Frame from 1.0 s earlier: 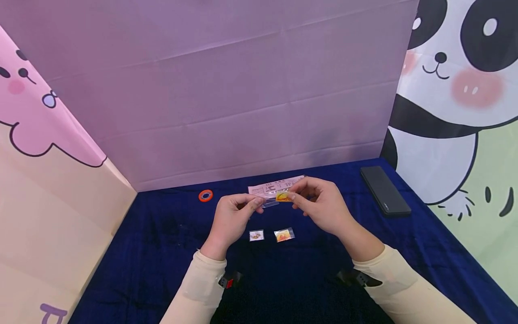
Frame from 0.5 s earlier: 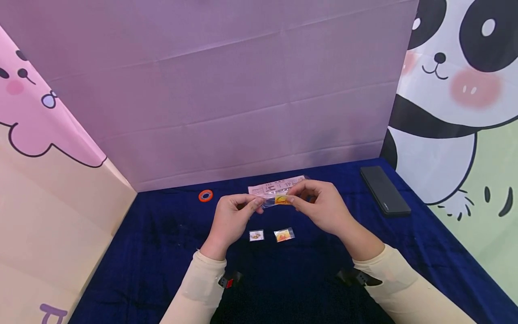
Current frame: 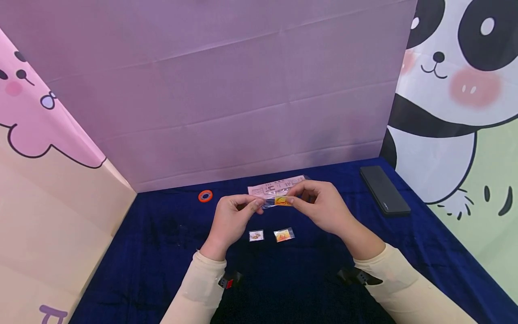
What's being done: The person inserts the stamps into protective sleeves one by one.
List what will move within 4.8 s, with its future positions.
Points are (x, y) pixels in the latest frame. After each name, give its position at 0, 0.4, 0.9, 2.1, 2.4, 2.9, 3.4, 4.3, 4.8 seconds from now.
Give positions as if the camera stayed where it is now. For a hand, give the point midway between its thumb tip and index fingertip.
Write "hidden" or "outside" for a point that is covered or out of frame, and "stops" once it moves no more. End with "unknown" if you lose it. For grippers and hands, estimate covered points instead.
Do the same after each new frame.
yellow postage stamp: (282, 201) (282, 200) (281, 202) (278, 202) (279, 203) (277, 204) (277, 206) stops

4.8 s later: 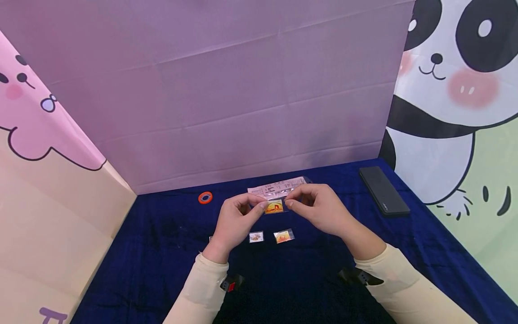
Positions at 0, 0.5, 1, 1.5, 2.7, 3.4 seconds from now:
yellow postage stamp: (274, 207) (279, 206) (289, 211) (301, 217) (315, 229) (316, 233)
clear plastic stamp sleeve: (276, 207) (282, 206) (293, 210) (303, 216) (317, 228) (318, 232)
left hand: (277, 202) (281, 203) (292, 207) (302, 212) (318, 220) (315, 224)
right hand: (295, 201) (300, 198) (308, 191) (312, 188) (331, 194) (330, 196)

